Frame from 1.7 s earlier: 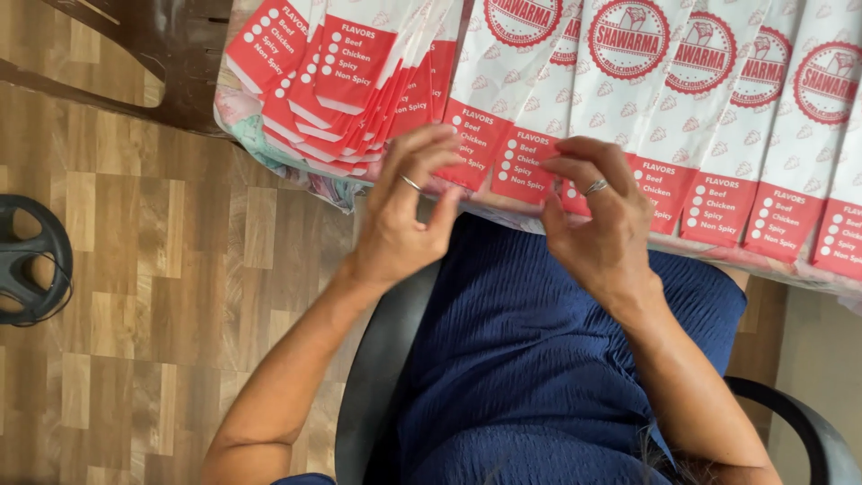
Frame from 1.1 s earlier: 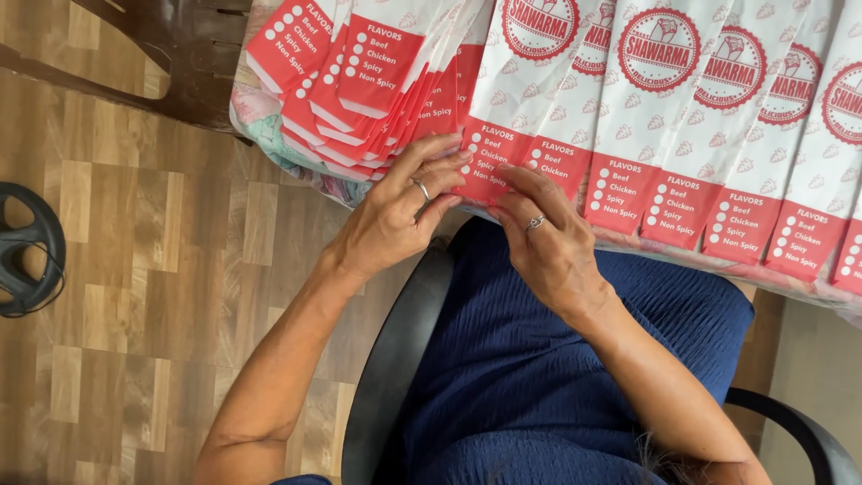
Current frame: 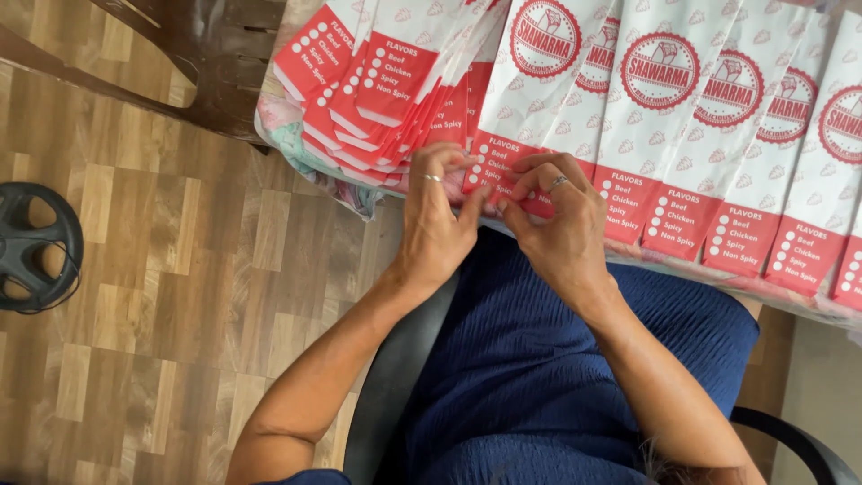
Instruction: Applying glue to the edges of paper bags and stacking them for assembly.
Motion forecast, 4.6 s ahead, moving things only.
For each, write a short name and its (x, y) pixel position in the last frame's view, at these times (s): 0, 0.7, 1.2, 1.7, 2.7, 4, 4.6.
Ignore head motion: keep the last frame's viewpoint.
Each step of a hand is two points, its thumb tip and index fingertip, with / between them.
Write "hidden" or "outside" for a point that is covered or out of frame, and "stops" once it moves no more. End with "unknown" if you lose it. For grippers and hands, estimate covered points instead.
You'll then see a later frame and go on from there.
batch of shawarma paper bags: (680, 128) (680, 128) (680, 128) (684, 132) (626, 94) (662, 103) (591, 56)
left hand: (489, 180)/(463, 157) (489, 176)/(471, 152) (505, 178)/(501, 164) (625, 214)/(599, 146) (644, 87)/(613, 15) (670, 186)/(674, 50) (658, 142)/(643, 140)
right hand: (503, 197)/(518, 200) (509, 199)/(522, 189) (547, 205)/(545, 192) outside (719, 137)/(792, 99) (754, 110)/outside (822, 133)/(811, 52)

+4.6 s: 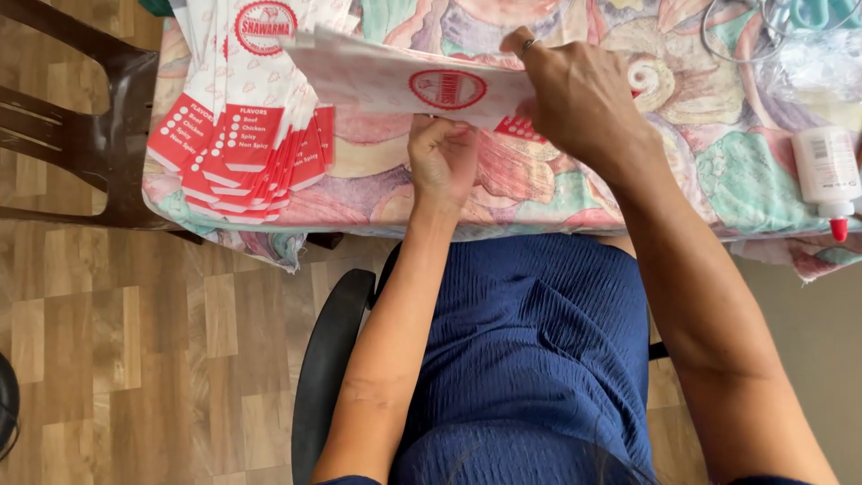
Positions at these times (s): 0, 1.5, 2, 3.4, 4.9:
batch of shawarma paper bags: (431, 86) (448, 132) (442, 139) (451, 137) (554, 262)
left hand: (463, 132)/(449, 133) (419, 127)/(379, 62) (420, 120)/(372, 61) (441, 126)/(399, 60) (616, 226)/(597, 227)
right hand: (552, 94)/(517, 44) (619, 110)/(616, 88) (600, 123)/(595, 97) (565, 157)/(597, 93) (645, 235)/(631, 218)

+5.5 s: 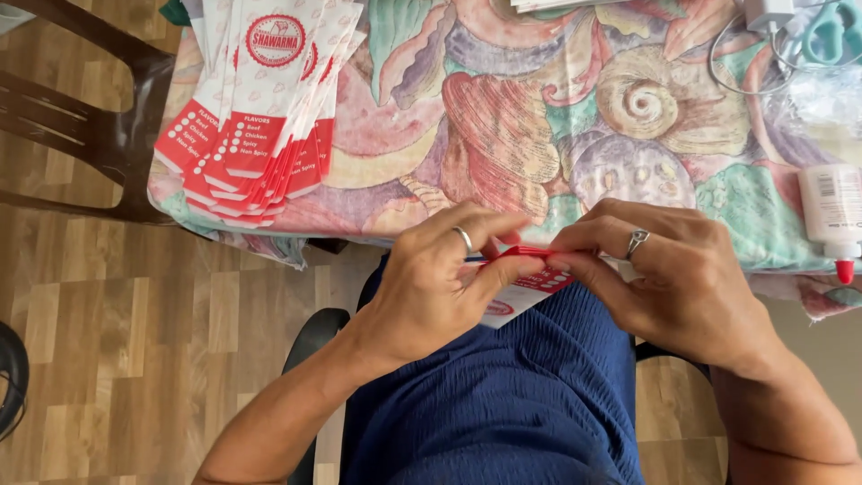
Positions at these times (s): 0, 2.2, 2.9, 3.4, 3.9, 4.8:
batch of shawarma paper bags: (519, 283) outside hidden hidden hidden hidden
fanned pile of shawarma paper bags: (263, 101) (287, 116) (317, 117) (324, 111) stops
red and white shawarma bag: hidden (389, 95) (593, 124) (609, 122) (606, 118) (602, 120)
left hand: (537, 264)/(529, 217) (383, 140)/(345, 90) (495, 152)/(460, 99) (569, 241)/(571, 226) (581, 236)/(587, 213) (572, 224)/(575, 216)
right hand: (557, 256)/(553, 253) outside (604, 194)/(604, 180) (592, 233)/(600, 219) (593, 233)/(600, 219) (589, 222)/(599, 212)

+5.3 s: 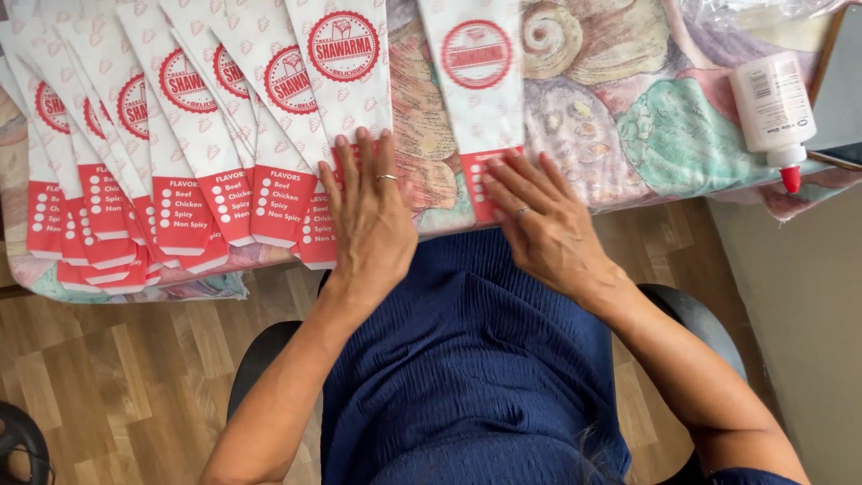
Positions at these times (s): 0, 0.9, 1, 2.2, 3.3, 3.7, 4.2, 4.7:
red and white shawarma bag: (481, 97) (596, 68) (596, 68) (605, 64) (636, 64) stops
red and white shawarma bag: (350, 94) (474, 93) (476, 92) (501, 86) (563, 73) stops
red and white shawarma bag: (304, 115) (304, 115) (304, 115) (304, 115) (304, 115) (330, 110) (430, 101) (435, 105)
left hand: (405, 184)/(387, 136) (499, 223)/(492, 208) (501, 221)/(493, 212) (503, 198)/(520, 143) (538, 174)/(536, 137) (372, 210)/(365, 181) (463, 224)/(462, 205) (470, 219)/(464, 209)
right hand: (493, 210)/(480, 178) (506, 219)/(507, 211) (509, 217)/(509, 214) (600, 177)/(603, 142) (598, 158)/(600, 128) (400, 239)/(388, 194) (478, 227)/(472, 199) (476, 216)/(480, 211)

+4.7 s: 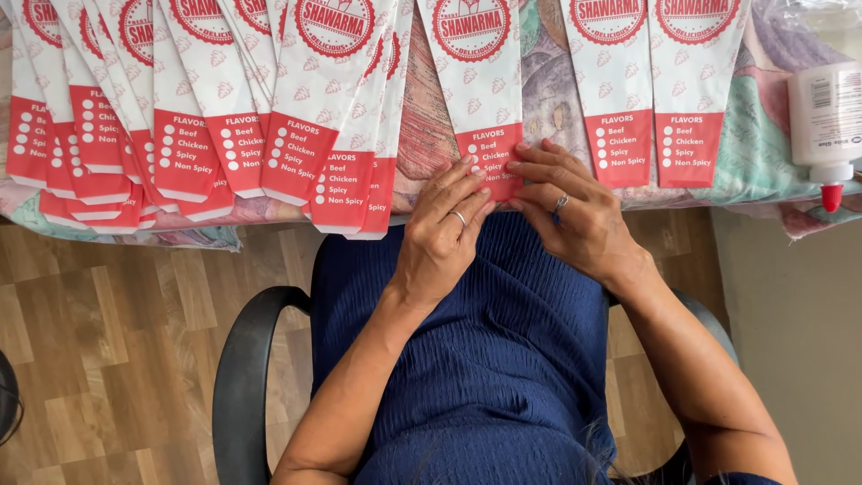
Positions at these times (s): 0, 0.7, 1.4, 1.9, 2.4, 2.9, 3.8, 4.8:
red and white shawarma bag: (478, 70) (482, 65) (552, 57) stops
red and white shawarma bag: hidden hidden hidden hidden hidden (332, 92) (361, 97) (479, 65)
red and white shawarma bag: (321, 67) (321, 67) (321, 67) (338, 71) (271, 61) (269, 65) (193, 81) (200, 77)
left hand: (496, 201)/(492, 189) (485, 193)/(501, 157) (543, 187)/(566, 151) (396, 177)/(401, 100) (326, 140)/(298, 75) (351, 153)/(307, 88) (308, 152)/(298, 96) (497, 164)/(509, 121)
right hand: (507, 198)/(511, 193) (590, 170)/(576, 145) (638, 176)/(652, 142) (599, 182)/(608, 142) (359, 237)/(343, 179) (370, 236)/(353, 182) (423, 242)/(417, 189) (510, 211)/(541, 146)

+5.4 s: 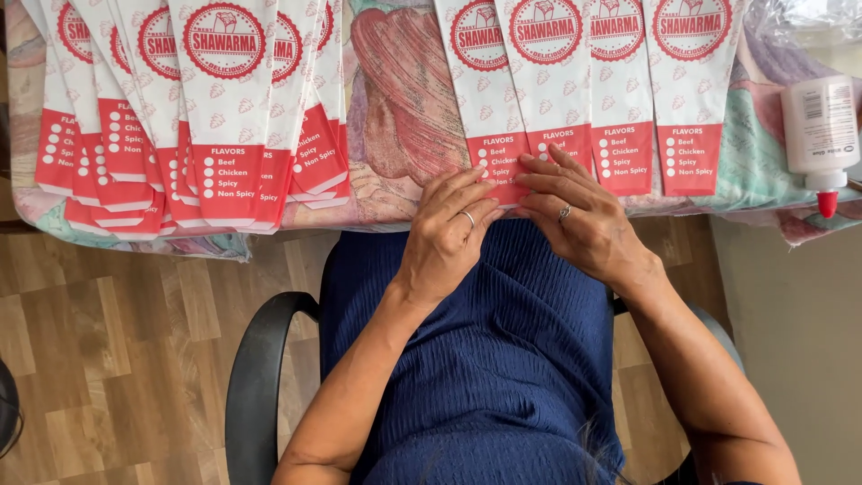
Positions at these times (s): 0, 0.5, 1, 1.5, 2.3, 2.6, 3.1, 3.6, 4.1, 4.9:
red and white shawarma bag: (226, 89) (226, 89) (237, 89) (289, 79) (421, 77) (422, 77) (436, 88) (429, 88) stops
left hand: (504, 209)/(497, 203) (481, 197)/(494, 190) (272, 153)/(230, 121) (274, 126)/(276, 124) (471, 172)/(458, 138) (458, 186)/(457, 138) (446, 187)/(460, 151) (460, 225)/(457, 213) (440, 214)/(438, 208) (406, 189)/(420, 183)
right hand: (513, 206)/(518, 203) (514, 195)/(515, 190) (520, 198)/(503, 183) (518, 198)/(502, 188) (524, 202)/(496, 176) (524, 203)/(496, 176) (526, 203)/(497, 175) (464, 223)/(467, 209) (450, 214)/(453, 209) (456, 205)/(454, 200)

